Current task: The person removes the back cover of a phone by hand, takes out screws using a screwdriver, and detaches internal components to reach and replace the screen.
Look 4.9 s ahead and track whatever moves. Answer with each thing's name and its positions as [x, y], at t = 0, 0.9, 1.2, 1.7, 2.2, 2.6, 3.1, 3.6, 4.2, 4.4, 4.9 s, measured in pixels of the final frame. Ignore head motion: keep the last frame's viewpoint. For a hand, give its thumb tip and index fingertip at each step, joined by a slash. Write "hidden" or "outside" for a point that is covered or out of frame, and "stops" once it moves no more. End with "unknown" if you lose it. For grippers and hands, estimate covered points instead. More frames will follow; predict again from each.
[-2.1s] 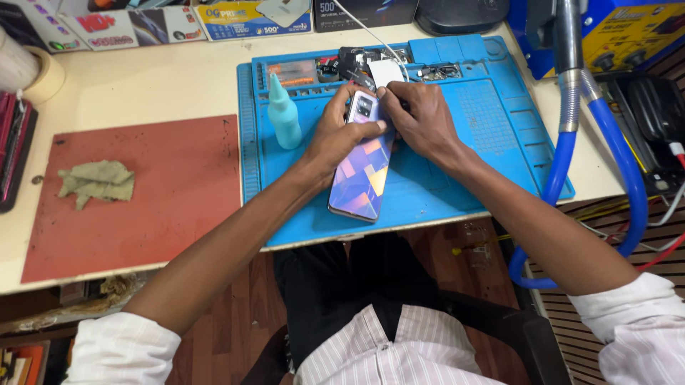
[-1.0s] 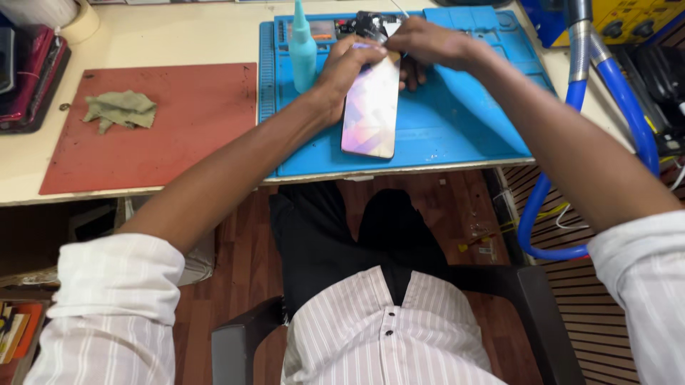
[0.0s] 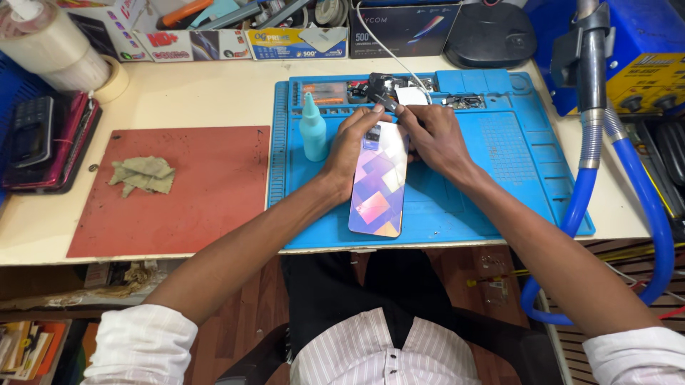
purple patterned smartphone: [379, 180] [374, 181] [372, 182] [371, 183] [374, 181] [378, 183] [379, 184] [383, 182] [365, 200] [278, 285] [174, 353]
left hand: [379, 106]/[389, 120] [342, 102]/[392, 112] [339, 99]/[397, 115] [341, 100]/[406, 117] [347, 103]/[402, 116] [363, 104]/[399, 117] [387, 128]/[407, 120] [392, 140]/[403, 120] [376, 148]/[396, 131] [258, 236]/[279, 202] [128, 326]/[132, 306]
right hand: [399, 107]/[400, 132] [405, 110]/[405, 141] [405, 115]/[399, 136] [406, 115]/[392, 121] [404, 118]/[395, 133] [413, 106]/[404, 133] [405, 117]/[400, 128] [411, 108]/[406, 119] [399, 103]/[399, 138] [285, 188]/[281, 198] [157, 369]/[140, 292]

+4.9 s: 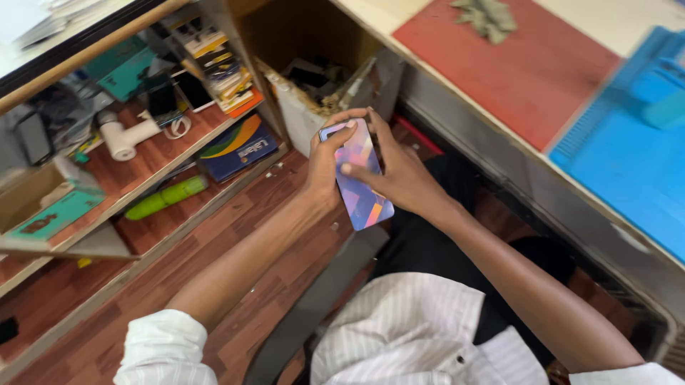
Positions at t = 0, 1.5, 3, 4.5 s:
purple patterned smartphone: [358, 174] [365, 122] [377, 163] [376, 146]
worn cardboard box of scraps: [321, 70] [351, 104] [361, 136] [360, 140]
left hand: [352, 125]/[361, 114] [330, 189]/[327, 191] [366, 203]/[368, 194] [383, 223]/[375, 199]
right hand: [347, 173]/[374, 110] [366, 145]/[373, 97] [374, 177]/[380, 154] [375, 161]/[387, 136]

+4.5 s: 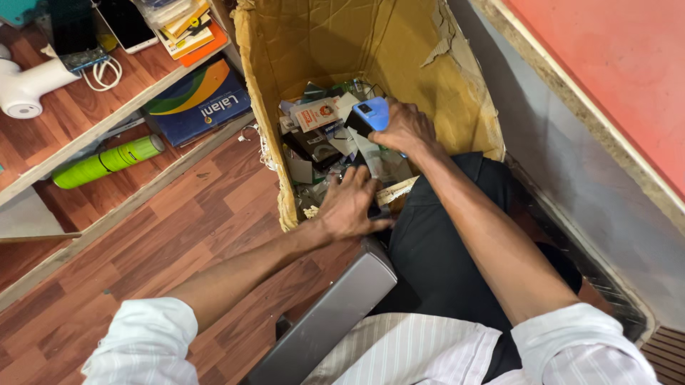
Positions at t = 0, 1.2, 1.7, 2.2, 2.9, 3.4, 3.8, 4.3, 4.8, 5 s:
purple patterned smartphone: [377, 118] [394, 86] [402, 96] [424, 115] [363, 59] [409, 105] outside outside outside outside
worn cardboard box of scraps: [359, 112] [353, 50] [344, 58] [346, 65] [323, 30] [339, 60] stops
black plastic film with gold lettering: [377, 214] [358, 34] [338, 108] [375, 137] hidden hidden outside outside outside outside
left hand: [379, 219]/[371, 188] [356, 33]/[354, 13] [355, 147]/[339, 113] [373, 157]/[382, 132] [316, 60]/[325, 16] [366, 159]/[385, 109] outside outside outside outside
right hand: [374, 137]/[391, 105] [385, 107]/[404, 65] [396, 118]/[415, 83] [403, 115]/[431, 89] [345, 65]/[363, 23] [383, 138]/[427, 39] outside outside outside outside

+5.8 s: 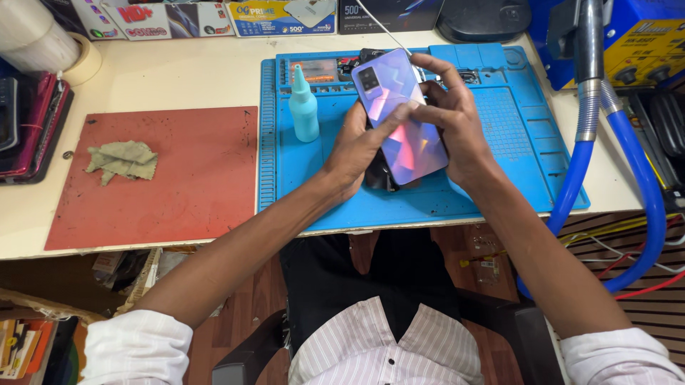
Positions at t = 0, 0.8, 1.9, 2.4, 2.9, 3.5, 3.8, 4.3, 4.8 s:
purple patterned smartphone: [399, 118] [371, 126] [383, 167] stops
black plastic film with gold lettering: [381, 171] [450, 70] [455, 58] [449, 60] [437, 60] [415, 55] [415, 52] [415, 54] [428, 56]
left hand: [408, 104]/[405, 91] [372, 112]/[387, 92] [401, 135]/[418, 111] [401, 135]/[414, 120] [408, 134]/[409, 120] [414, 139]/[410, 119] [419, 141]/[413, 120] [416, 145]/[418, 127] [405, 133]/[416, 127]
right hand: [412, 103]/[415, 61] [452, 84]/[446, 70] [432, 102]/[444, 79] [428, 105]/[442, 78] [420, 118]/[432, 85] [407, 115]/[413, 86] [405, 113]/[411, 84] [411, 110]/[414, 85] [417, 112]/[423, 90]

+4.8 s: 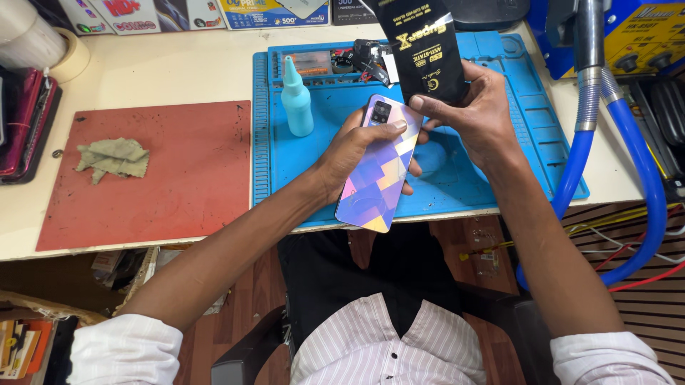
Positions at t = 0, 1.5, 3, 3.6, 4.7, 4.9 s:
purple patterned smartphone: [378, 164] [383, 146] [372, 136] [366, 126] [391, 163] [395, 187]
black plastic film with gold lettering: [424, 45] [427, 54] [434, 74] [423, 78] [407, 67] [419, 115]
left hand: [401, 125]/[413, 119] [390, 101]/[393, 94] [388, 103]/[381, 97] [378, 93]/[375, 83] [391, 95]/[444, 152] [403, 141]/[446, 186]
right hand: [414, 104]/[420, 80] [411, 101]/[417, 90] [404, 128]/[405, 110] [406, 134]/[406, 110] [432, 144]/[415, 107] [430, 155]/[413, 138]

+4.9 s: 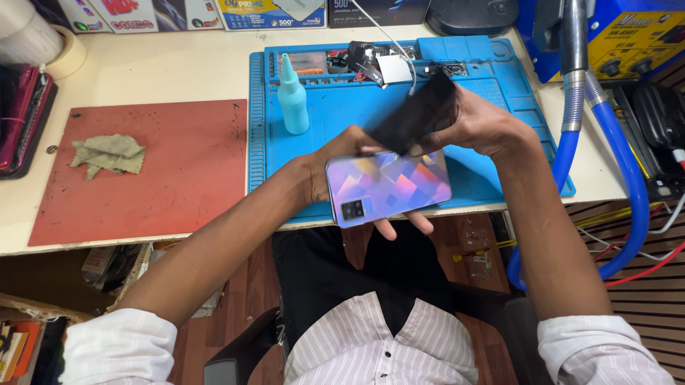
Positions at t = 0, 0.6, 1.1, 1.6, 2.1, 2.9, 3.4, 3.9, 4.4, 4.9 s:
purple patterned smartphone: [389, 186] [386, 183] [385, 181] [389, 182] [385, 178] [382, 174] [375, 174] [379, 176] [381, 166] [377, 157]
black plastic film with gold lettering: [412, 115] [375, 84] [375, 81] [375, 80] [381, 70] [398, 55] [411, 45] [405, 50] [418, 42] [430, 41]
left hand: [397, 139]/[438, 184] [405, 152]/[423, 164] [395, 155]/[418, 173] [395, 169]/[418, 160] [404, 150]/[432, 168] [396, 159]/[427, 160] [411, 146]/[426, 154] [407, 138]/[431, 138] [399, 124]/[422, 133] [400, 115]/[416, 129]
right hand: [423, 155]/[407, 139] [411, 146]/[401, 124] [413, 142]/[406, 125] [408, 134]/[409, 124] [409, 132]/[408, 118] [417, 121]/[418, 105] [414, 115]/[421, 110] [409, 114]/[414, 111] [414, 110]/[422, 109] [419, 101]/[422, 100]

